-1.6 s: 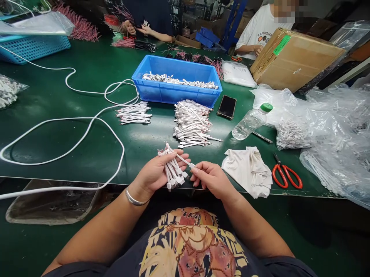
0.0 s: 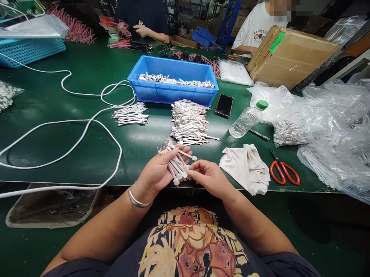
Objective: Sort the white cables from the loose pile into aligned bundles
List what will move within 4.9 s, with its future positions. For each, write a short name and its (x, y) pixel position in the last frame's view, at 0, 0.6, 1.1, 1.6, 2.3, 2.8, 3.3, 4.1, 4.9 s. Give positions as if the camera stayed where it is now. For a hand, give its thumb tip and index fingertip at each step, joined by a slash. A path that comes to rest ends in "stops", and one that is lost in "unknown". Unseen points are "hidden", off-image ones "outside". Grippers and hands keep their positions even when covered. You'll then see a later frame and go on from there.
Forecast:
left hand: (180, 150)/(184, 146) (177, 151)/(181, 146) (175, 150)/(179, 145) (176, 149)/(181, 144) (175, 148)/(181, 143) (175, 148)/(181, 143) (176, 147)/(182, 141) (174, 146)/(180, 138) (175, 147)/(182, 136)
right hand: (189, 171)/(190, 173) (197, 158)/(196, 170) (191, 170)/(192, 177) (187, 178)/(184, 180) (197, 166)/(188, 173) (194, 168)/(193, 174) (187, 177)/(183, 179) (192, 177)/(188, 183) (188, 180)/(182, 186)

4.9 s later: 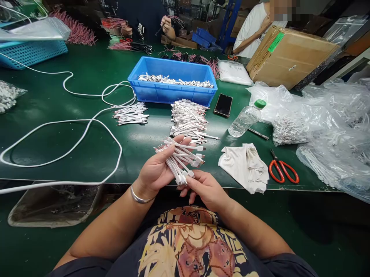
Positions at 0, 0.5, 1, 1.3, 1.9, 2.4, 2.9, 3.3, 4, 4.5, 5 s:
right hand: (186, 177)/(180, 184) (193, 169)/(188, 176) (191, 172)/(187, 178) (193, 168)/(190, 176) (192, 169)/(188, 177) (192, 165)/(188, 172) (186, 175)/(187, 179) (187, 174)/(189, 181) (191, 168)/(190, 174) (180, 177)/(176, 182) (177, 180)/(175, 184)

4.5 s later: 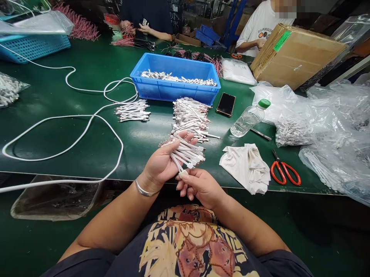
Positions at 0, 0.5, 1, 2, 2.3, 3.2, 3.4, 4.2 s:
bundle of short white cables: (183, 153) (184, 153) (184, 154) (183, 156) (182, 156) (181, 153) (180, 150) (172, 148)
single short white cable: hidden hidden hidden hidden hidden hidden (175, 162) (301, 148)
left hand: (181, 141)/(185, 132) (181, 141)/(187, 132) (181, 141)/(187, 133) (181, 144)/(187, 135) (180, 143)/(185, 135) (178, 140)/(182, 131) (175, 139)/(178, 131) (170, 143)/(175, 132)
right hand: (181, 175)/(177, 180) (178, 178)/(176, 182) (179, 177)/(177, 181) (179, 176)/(174, 180) (179, 179)/(174, 179) (178, 169)/(177, 174) (176, 170)/(179, 175) (301, 160)/(290, 158)

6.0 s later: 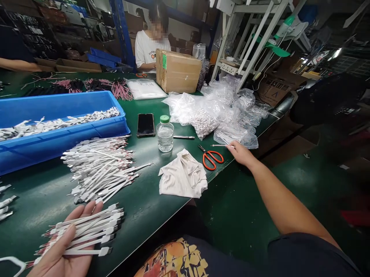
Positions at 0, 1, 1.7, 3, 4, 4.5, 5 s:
bundle of short white cables: (84, 233) (84, 234) (86, 234) (83, 240) (83, 242) (88, 245) (94, 248)
clear plastic bag of white cables: (203, 122) (206, 116) (205, 119) (200, 126) (194, 127) (167, 165) (167, 165)
left hand: (78, 221)/(81, 205) (77, 229)/(81, 207) (77, 227)/(82, 206) (79, 232)/(84, 209) (75, 231)/(83, 210) (73, 235)/(81, 215) (77, 235)/(90, 212)

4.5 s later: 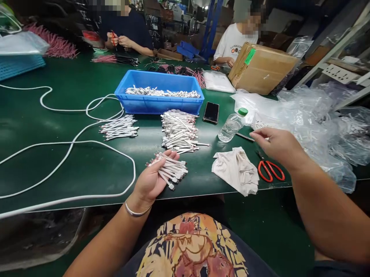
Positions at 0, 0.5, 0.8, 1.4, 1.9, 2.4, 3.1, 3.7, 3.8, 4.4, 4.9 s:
bundle of short white cables: (171, 168) (173, 172) (174, 172) (174, 172) (176, 174) (174, 178) (174, 178) (170, 148) (170, 147) stops
left hand: (167, 158)/(170, 149) (169, 159)/(174, 151) (170, 160)/(174, 153) (171, 160)/(176, 156) (172, 161)/(178, 158) (172, 163)/(177, 161) (173, 163)/(177, 161) (170, 135)/(174, 134) stops

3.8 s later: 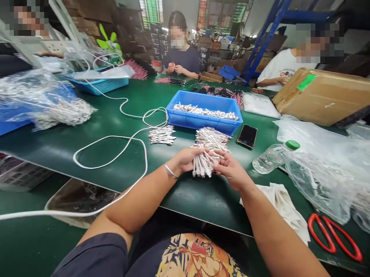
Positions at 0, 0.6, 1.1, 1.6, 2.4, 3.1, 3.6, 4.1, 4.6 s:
left hand: (206, 152)/(209, 151) (207, 151)/(210, 151) (207, 150)/(211, 149) (206, 149)/(211, 146) (205, 147)/(209, 143) stops
right hand: (213, 165)/(214, 153) (216, 164)/(213, 156) (213, 167)/(214, 156) (213, 171)/(212, 155) (212, 165)/(206, 170) (211, 164)/(210, 170) (208, 174)/(207, 174) (206, 170)/(204, 170) (207, 172)/(203, 168)

